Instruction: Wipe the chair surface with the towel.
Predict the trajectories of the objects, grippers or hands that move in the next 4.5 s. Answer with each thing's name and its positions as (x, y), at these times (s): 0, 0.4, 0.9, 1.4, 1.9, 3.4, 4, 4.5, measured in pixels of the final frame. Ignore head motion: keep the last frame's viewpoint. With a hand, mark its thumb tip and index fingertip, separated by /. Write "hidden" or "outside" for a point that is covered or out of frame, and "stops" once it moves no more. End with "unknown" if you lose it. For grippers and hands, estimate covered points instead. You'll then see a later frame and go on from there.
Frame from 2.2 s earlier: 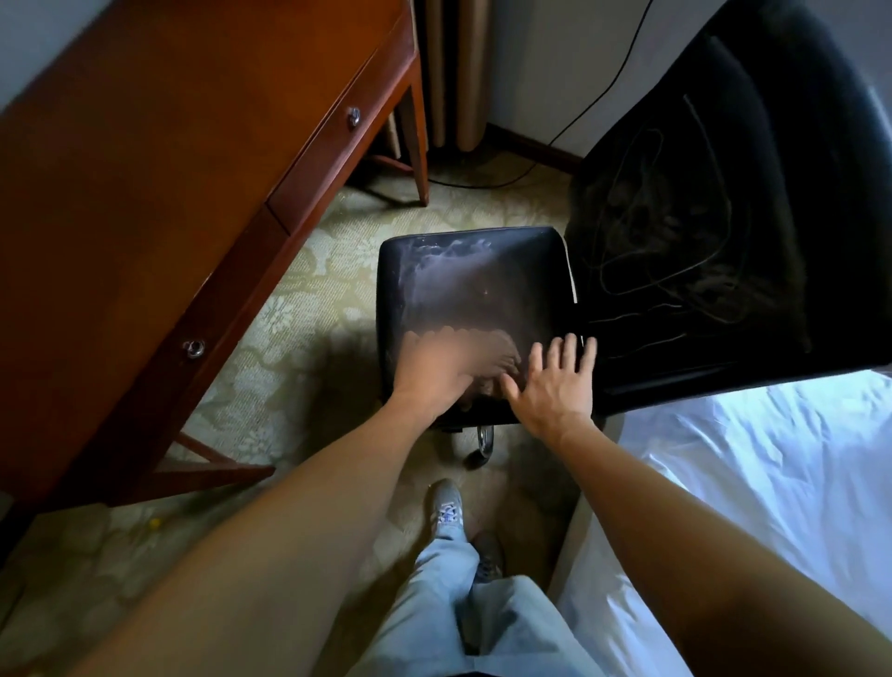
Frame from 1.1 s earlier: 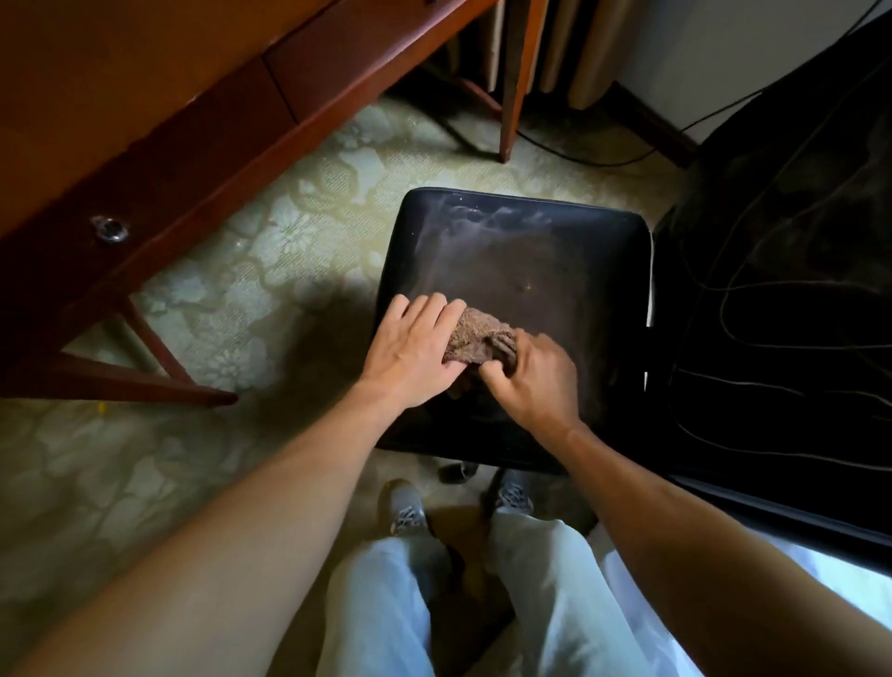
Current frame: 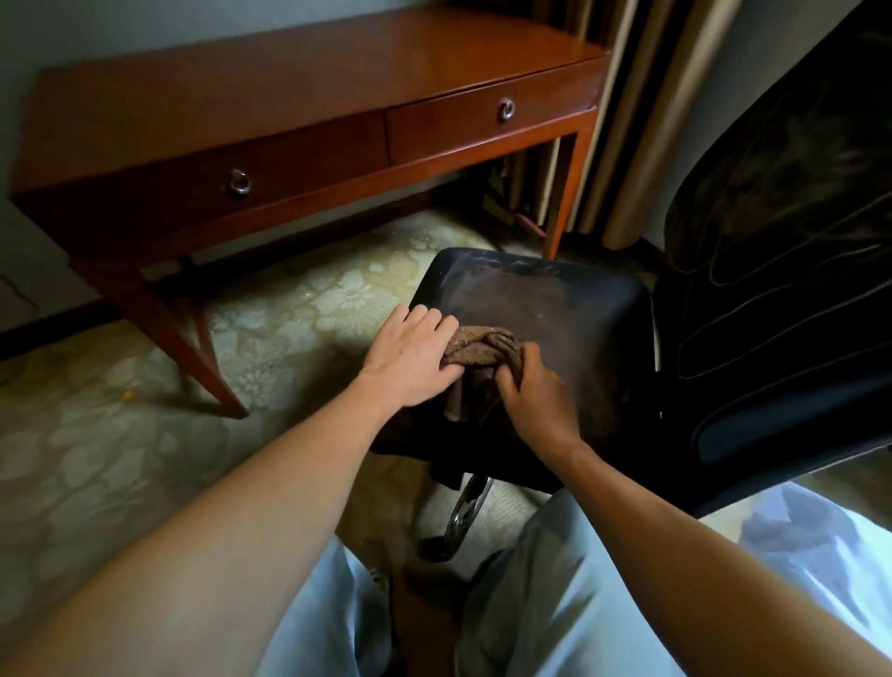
brown towel: (474, 360) (470, 370) (467, 366) (489, 345) (490, 368) (505, 388) (496, 394) (505, 393)
left hand: (464, 362)/(449, 329) (465, 377)/(437, 336) (459, 370)/(438, 326) (477, 351)/(457, 313) (482, 370)/(461, 327) (492, 377)/(484, 345) (476, 374)/(486, 336) (483, 377)/(488, 340)
right hand: (500, 366)/(510, 364) (510, 367)/(508, 354) (501, 365)/(505, 348) (524, 346)/(525, 334) (527, 368)/(530, 357) (538, 374)/(543, 374) (536, 379)/(541, 367) (539, 380)/(543, 364)

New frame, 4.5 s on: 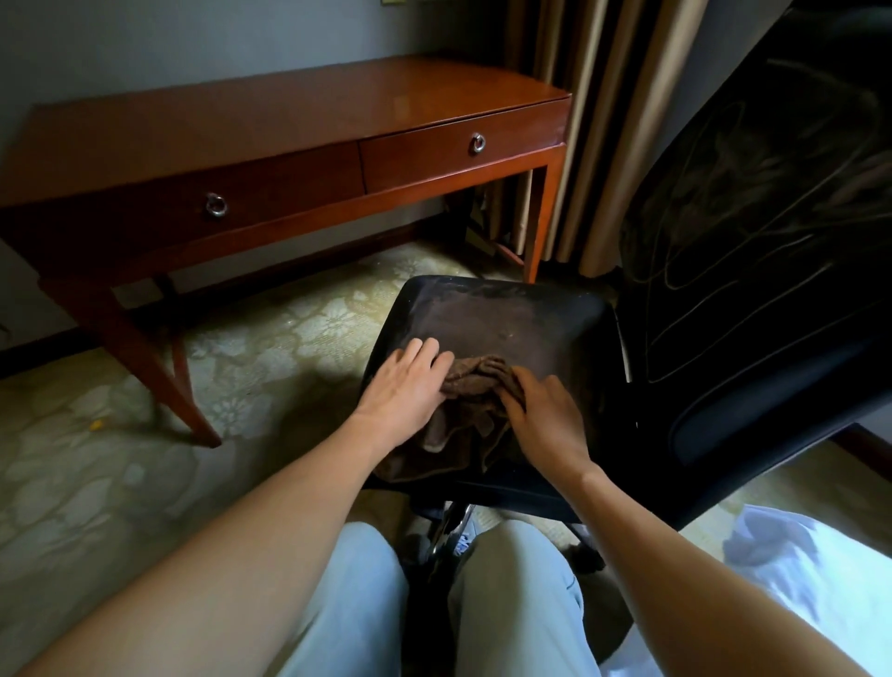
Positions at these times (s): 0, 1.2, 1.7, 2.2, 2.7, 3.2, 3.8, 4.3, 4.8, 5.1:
brown towel: (467, 405) (470, 431) (461, 439) (461, 443) (454, 454) (453, 460) (445, 465) (438, 435) (444, 404) (445, 380)
left hand: (444, 388)/(449, 351) (447, 421)/(449, 380) (445, 424)/(446, 386) (457, 414)/(451, 390) (431, 416)/(446, 390) (429, 428)/(455, 405) (441, 446)/(439, 423) (436, 434)/(433, 398) (441, 396)/(437, 365) (444, 368)/(441, 341)
right hand: (500, 390)/(506, 375) (513, 422)/(518, 400) (506, 421)/(508, 404) (499, 416)/(503, 408) (517, 405)/(516, 402) (491, 433)/(487, 413) (457, 456)/(466, 433) (444, 438)/(459, 406) (449, 400)/(463, 372) (451, 372)/(464, 346)

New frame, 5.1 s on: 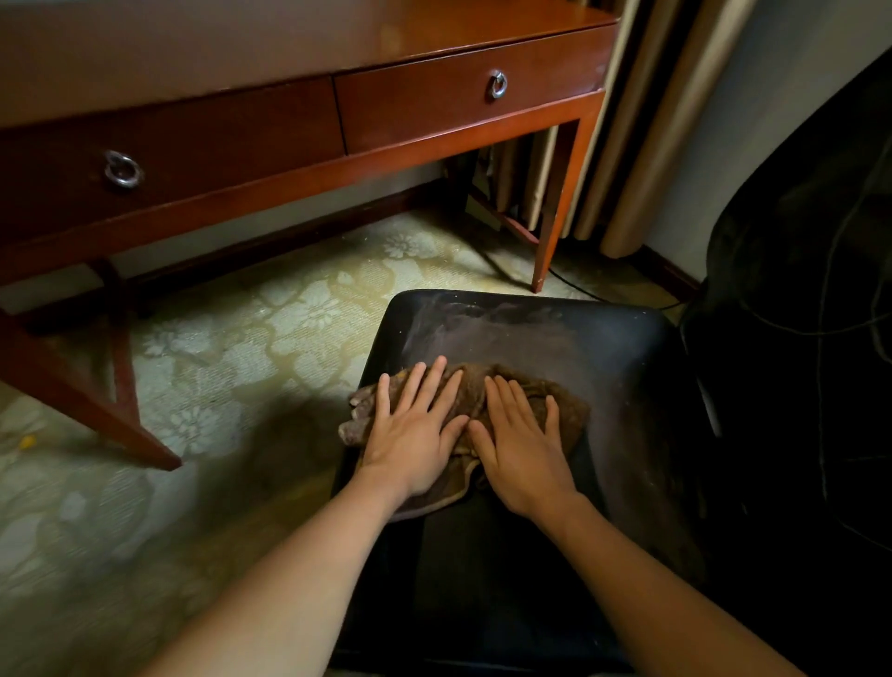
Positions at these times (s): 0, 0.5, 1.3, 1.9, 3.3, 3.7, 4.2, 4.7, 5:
brown towel: (464, 426) (462, 362) (460, 308) (451, 304) (428, 355) (425, 425) (415, 524) (414, 607) (413, 651)
left hand: (464, 411)/(456, 366) (457, 345)/(453, 310) (456, 286)/(451, 262) (446, 279)/(443, 259) (414, 367)/(411, 332) (410, 440)/(408, 398) (398, 552)/(394, 495) (391, 642)/(376, 573) outside/(372, 619)
right hand: (474, 416)/(489, 374) (472, 349)/(482, 317) (468, 288)/(477, 270) (457, 282)/(467, 269) (427, 384)/(442, 334) (426, 458)/(441, 398) (418, 575)/(433, 492) (416, 672)/(420, 567) outside/(417, 614)

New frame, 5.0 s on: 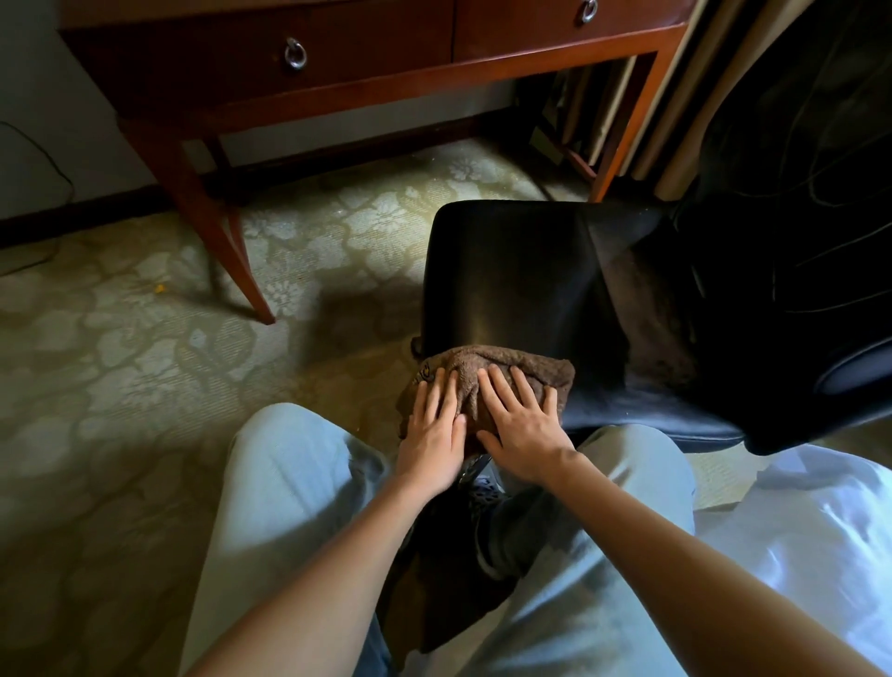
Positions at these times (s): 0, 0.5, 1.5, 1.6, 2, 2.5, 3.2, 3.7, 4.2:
brown towel: (475, 391) (468, 389) (466, 394) (469, 396) (471, 403) (478, 409) (480, 416) (471, 414) (510, 391)
left hand: (460, 413)/(449, 375) (452, 410)/(440, 369) (446, 416)/(441, 351) (449, 416)/(448, 359) (461, 388)/(454, 379) (462, 394)/(451, 379) (463, 389)/(448, 371) (453, 377)/(446, 364) (516, 339)/(497, 339)
right hand: (477, 427)/(481, 370) (476, 424)/(474, 367) (474, 392)/(488, 370) (485, 389)/(491, 360) (490, 361)/(497, 339) (483, 357)/(475, 360) (445, 316)/(449, 330) (467, 354)/(461, 346) (536, 356)/(522, 340)

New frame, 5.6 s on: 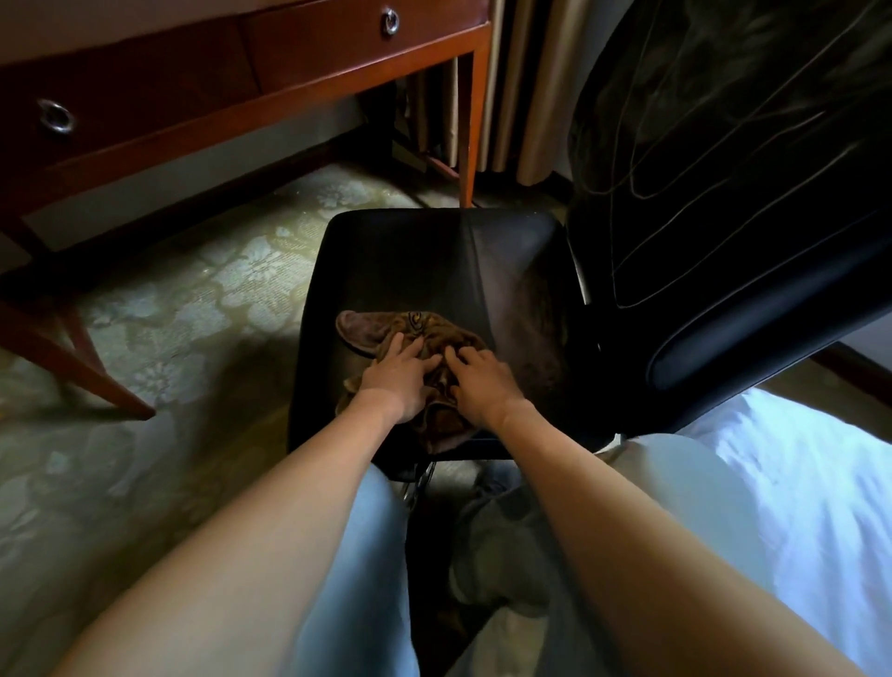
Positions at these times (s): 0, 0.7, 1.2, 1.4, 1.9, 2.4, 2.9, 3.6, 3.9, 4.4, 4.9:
brown towel: (425, 363) (427, 355) (440, 355) (455, 354) (466, 344) (487, 323) (491, 305) (500, 294) (502, 270) (502, 232) (501, 210)
left hand: (433, 383)/(440, 350) (445, 385)/(444, 349) (451, 386)/(459, 348) (470, 392)/(480, 351) (486, 381)/(507, 334) (513, 345)/(527, 301) (519, 306)/(522, 276) (497, 298)/(499, 272) (496, 273)/(500, 247) (501, 230)/(504, 209) (498, 201)/(500, 186)
right hand: (452, 384)/(449, 344) (450, 396)/(454, 340) (465, 394)/(474, 345) (488, 392)/(497, 344) (499, 380)/(525, 343) (507, 351)/(540, 309) (523, 319)/(540, 279) (502, 325)/(523, 285) (493, 302)/(524, 259) (505, 247)/(524, 221) (507, 214)/(520, 192)

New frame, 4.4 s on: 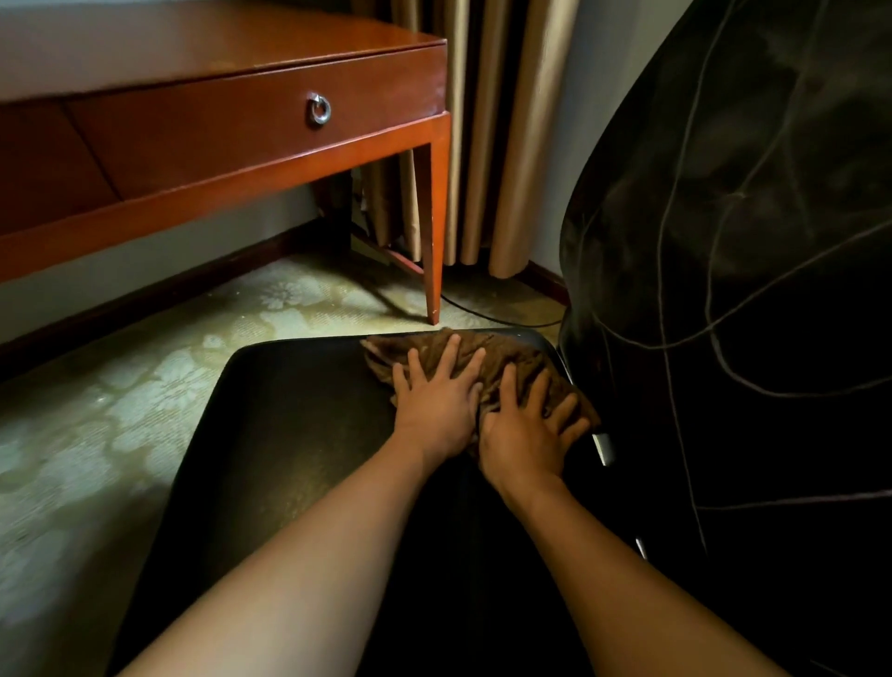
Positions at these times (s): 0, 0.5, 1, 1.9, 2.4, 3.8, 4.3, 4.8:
brown towel: (481, 380) (477, 340) (472, 332) (445, 393) (450, 586) outside outside outside
left hand: (479, 380)/(481, 345) (472, 330)/(473, 306) (460, 319)/(455, 324) (450, 439)/(451, 395) (458, 652)/(458, 568) outside outside outside
right hand: (487, 404)/(512, 362) (486, 348)/(502, 314) (475, 358)/(481, 308) (485, 468)/(477, 403) outside/(499, 588) outside outside outside

